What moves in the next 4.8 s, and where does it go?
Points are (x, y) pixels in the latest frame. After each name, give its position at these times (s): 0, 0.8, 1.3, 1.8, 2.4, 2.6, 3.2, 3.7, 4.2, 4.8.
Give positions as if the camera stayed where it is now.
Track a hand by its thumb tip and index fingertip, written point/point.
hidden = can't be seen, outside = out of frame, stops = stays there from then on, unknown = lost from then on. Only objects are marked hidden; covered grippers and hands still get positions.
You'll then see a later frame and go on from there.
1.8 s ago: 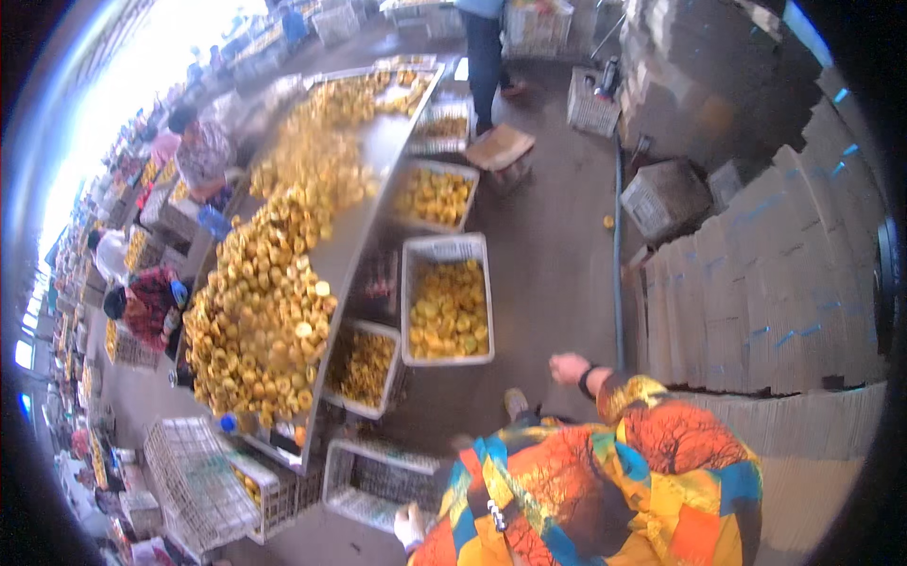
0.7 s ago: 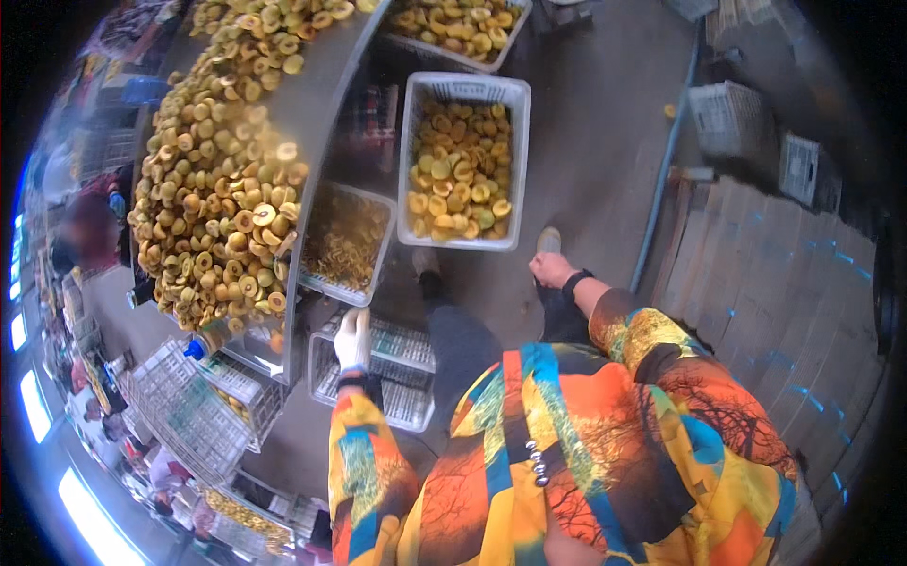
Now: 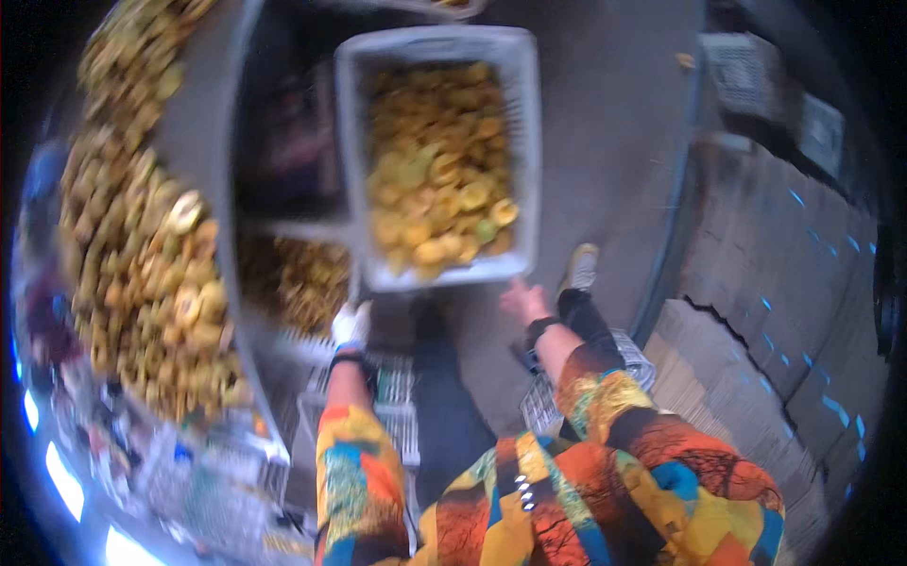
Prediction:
white crate of pitted peach halves: (439, 158) (476, 152) (602, 113) stops
folding stool with plaid seat: (295, 139) (295, 139) (295, 139) (295, 139) (295, 139) (296, 145) (299, 142) (356, 216) (502, 367) (490, 371)
left hand: (366, 306)/(358, 293) (475, 290)/(465, 276) (575, 210)/(551, 189) (248, 239)/(207, 215) (252, 226)/(218, 212) (250, 234)/(217, 219) (250, 234)/(218, 219) (246, 231)/(217, 218) (245, 224)/(218, 217) (240, 227)/(215, 220)
right hand: (511, 277)/(512, 287) (584, 231)/(584, 242) (744, 74)/(744, 88) (482, 243)/(484, 225) (313, 111)/(326, 95) (308, 124)/(329, 93) (315, 119)/(328, 113) (391, 204)/(405, 176) (496, 366)/(493, 360) (474, 368)/(477, 365)

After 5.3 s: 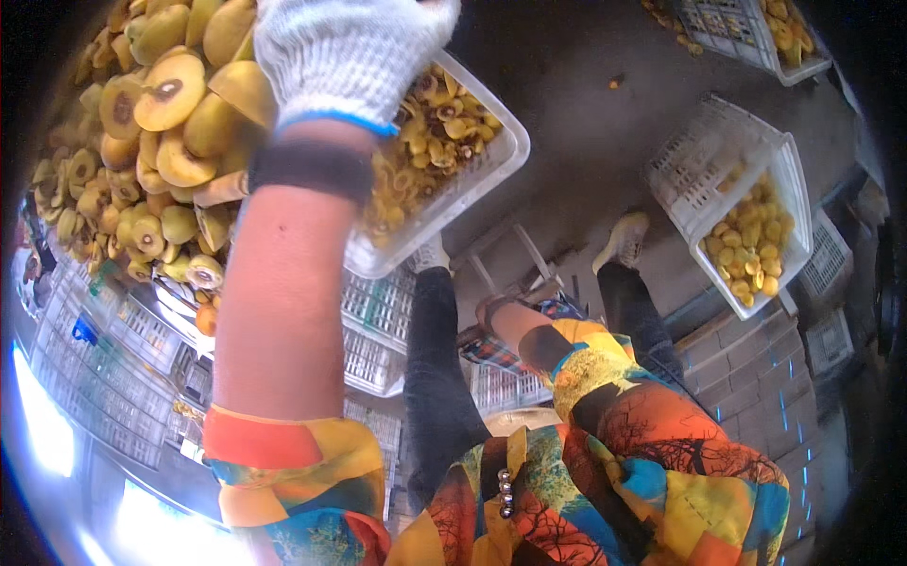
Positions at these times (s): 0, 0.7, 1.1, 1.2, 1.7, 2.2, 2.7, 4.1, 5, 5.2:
folding stool with plaid seat: (513, 333) (530, 324) (530, 324) (530, 324) (530, 324) (530, 324) (530, 324) (530, 324) (520, 320) (515, 315)
left hand: outside (436, 2)/outside (441, 25)/outside (437, 29)/outside (478, 16)/outside (231, 188)/(181, 185) (219, 184)/(172, 171) (216, 184)/(175, 184) (208, 204)/(164, 201) (215, 217)/(172, 211)
right hand: (494, 332)/(493, 326) (448, 315)/(443, 307) outside outside outside outside outside (428, 66)/(470, 58) (531, 278)/(543, 278) (531, 274)/(538, 264)

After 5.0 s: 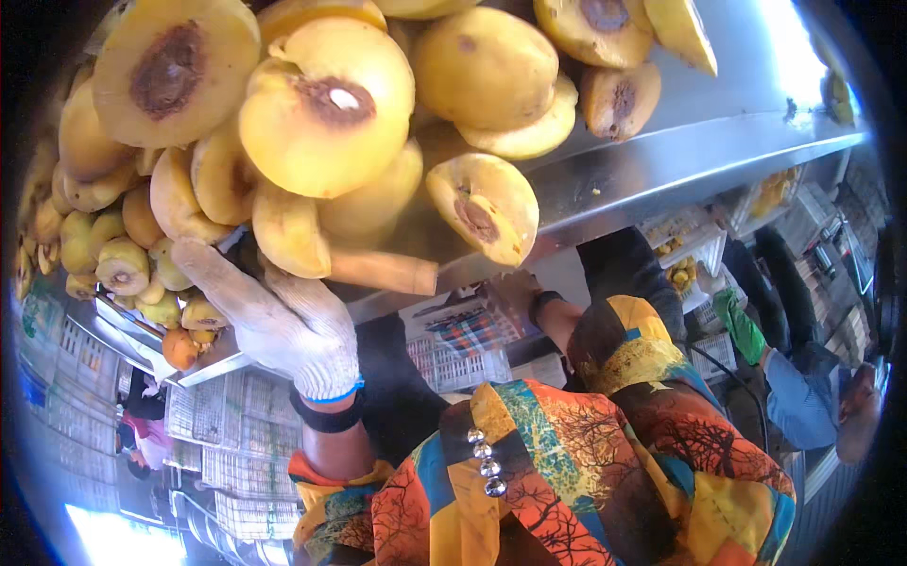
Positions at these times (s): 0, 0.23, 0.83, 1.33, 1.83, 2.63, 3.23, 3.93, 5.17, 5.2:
wooden-handled pitting knife: (376, 270) (376, 270) (376, 270) (376, 270) hidden hidden (453, 348) (489, 377) (439, 362) (438, 362)
yellow peach half: hidden hidden hidden hidden hidden hidden (339, 474) (480, 455) (422, 421) (423, 425)
left hand: (279, 250)/(188, 235) (279, 264)/(194, 246) (282, 252)/(190, 235) (304, 436)/(266, 432) (304, 458)/(276, 452) (250, 325)/(172, 309) (304, 355)/(248, 378) (419, 439)/(455, 361) (343, 382)/(353, 320) (346, 386)/(354, 323)
right hand: (492, 292)/(499, 291) (498, 292)/(504, 284) (472, 270)/(468, 257) (453, 273)/(450, 268) (328, 204)/(315, 175) (303, 183)/(291, 158) (448, 339)/(462, 306) (463, 376)/(473, 333) (438, 358)/(456, 337) (438, 360)/(454, 335)

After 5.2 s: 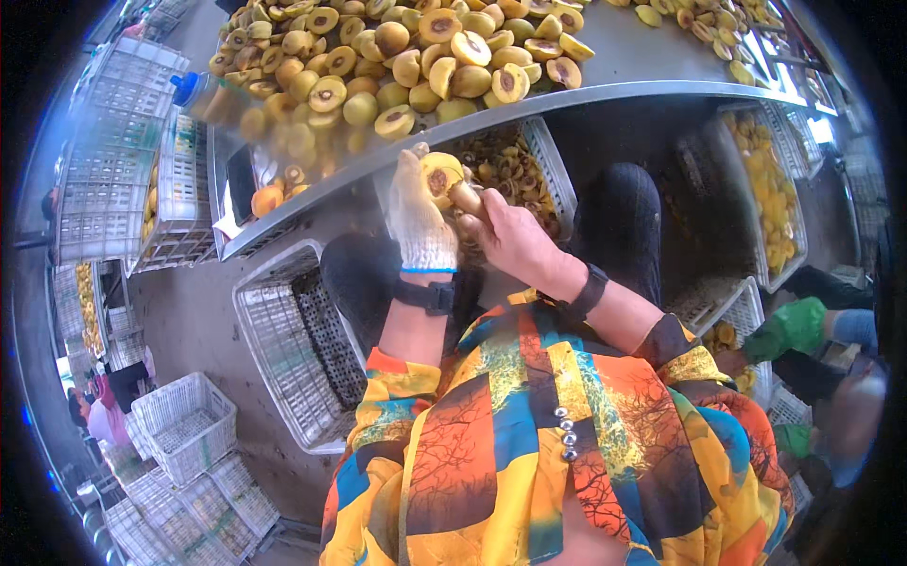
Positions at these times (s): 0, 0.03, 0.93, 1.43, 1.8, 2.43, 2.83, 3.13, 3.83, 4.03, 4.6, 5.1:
wooden-handled pitting knife: (466, 198) (466, 199) (458, 223) (469, 189) (478, 166) (491, 127) (443, 159) (461, 202) (458, 217) (453, 218) (458, 235) (458, 235)
yellow peach half: (441, 178) (440, 179) (444, 198) (345, 216) (328, 260) (307, 330) stops
yellow peach half: (395, 122) (395, 122) (395, 122) (395, 122) (395, 122) (437, 122) (433, 198) (427, 189) (439, 190) (438, 188) (450, 200) (450, 201)
left hand: (401, 156)/(423, 152) (401, 156)/(423, 151) (406, 163)/(440, 170) (306, 191)/(346, 180) (275, 251)/(247, 256) (468, 147)/(417, 94) (399, 160)/(445, 171) (385, 171)/(420, 164) (404, 174)/(428, 164) (405, 167)/(426, 161) (429, 169)/(448, 175) (431, 167)/(453, 179)
right hand: (466, 222)/(484, 210) (465, 222)/(483, 210) (454, 233)/(465, 243) (473, 200)/(455, 193) (483, 227)/(472, 209) (469, 166)/(476, 149) (447, 189)/(459, 160) (457, 224)/(483, 210) (454, 239)/(474, 230) (447, 244)/(464, 236) (452, 268)/(461, 262) (462, 269)/(462, 260)

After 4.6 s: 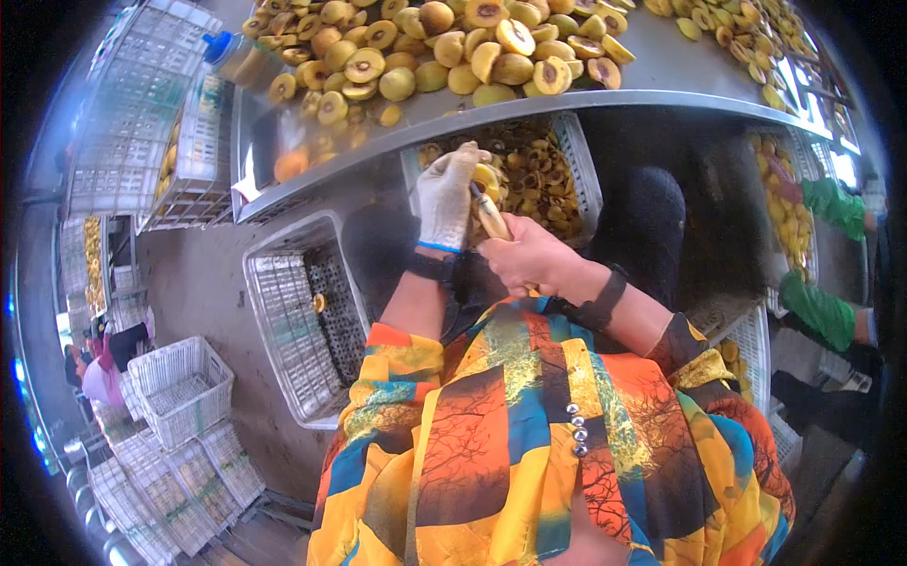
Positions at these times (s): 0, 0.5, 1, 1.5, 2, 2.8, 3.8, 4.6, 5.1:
wooden-handled pitting knife: (489, 216) (489, 217) (485, 216) (482, 211) (492, 203) (621, 146) (713, 185) (634, 185) (606, 194)
yellow peach half: hidden hidden hidden hidden hidden (595, 139) (680, 161) (653, 156) (619, 151)
left hand: (466, 148)/(483, 157) (468, 146)/(488, 161) (453, 144)/(480, 155) (290, 161)/(271, 155) (326, 91)/(323, 87) (576, 120)/(595, 101) (658, 124)/(662, 126) (651, 116)/(648, 130) (616, 114)/(617, 125)
right hand: (479, 249)/(488, 244) (488, 251)/(488, 243) (482, 252)/(483, 246) (477, 260)/(486, 251) (483, 232)/(483, 218) (590, 148)/(595, 134) (703, 177)/(687, 170) (627, 207)/(640, 205) (599, 213)/(597, 205)

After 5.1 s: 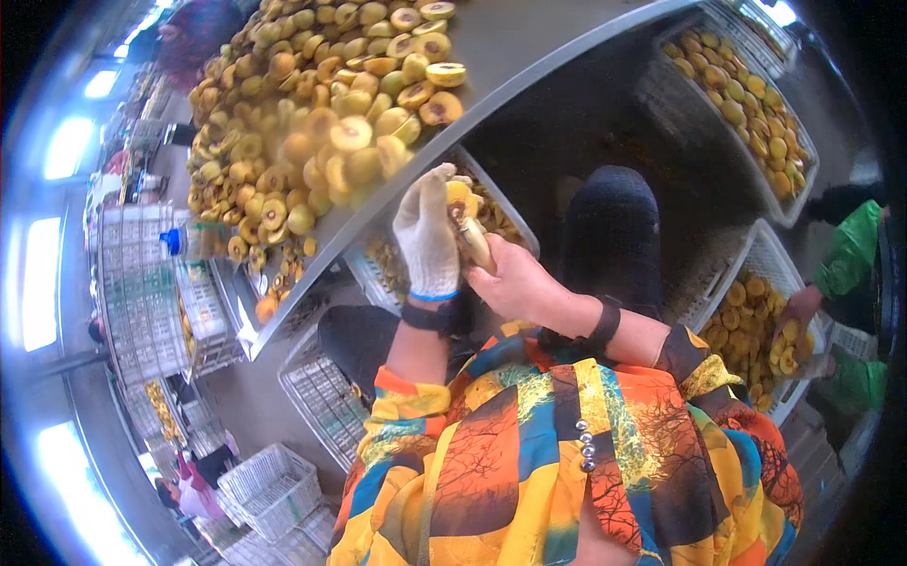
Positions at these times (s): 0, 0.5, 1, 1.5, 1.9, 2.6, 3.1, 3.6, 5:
wooden-handled pitting knife: (476, 243) (424, 285) (418, 285) (439, 258) (386, 202) (389, 271) (385, 292) (389, 299) (363, 226)
yellow peach half: (459, 201) (418, 249) (279, 368) hidden hidden hidden hidden hidden hidden
yellow peach half: hidden hidden (310, 209) (330, 170) (353, 240) (351, 258) (360, 264) (376, 264) hidden
left hand: (427, 175)/(452, 172) (390, 213)/(424, 218) (259, 345)/(260, 343) (335, 163)/(332, 154) (329, 240)/(336, 215) (311, 258)/(336, 232) (326, 248)/(349, 242) (342, 238)/(370, 237) (318, 233)/(346, 213)
right hand: (472, 269)/(477, 256) (426, 324)/(427, 315) (425, 305)/(436, 296) (439, 281)/(450, 261) (367, 238)/(373, 211) (397, 298)/(407, 279) (392, 321)/(396, 314) (394, 331)/(395, 325) (361, 249)/(366, 219)

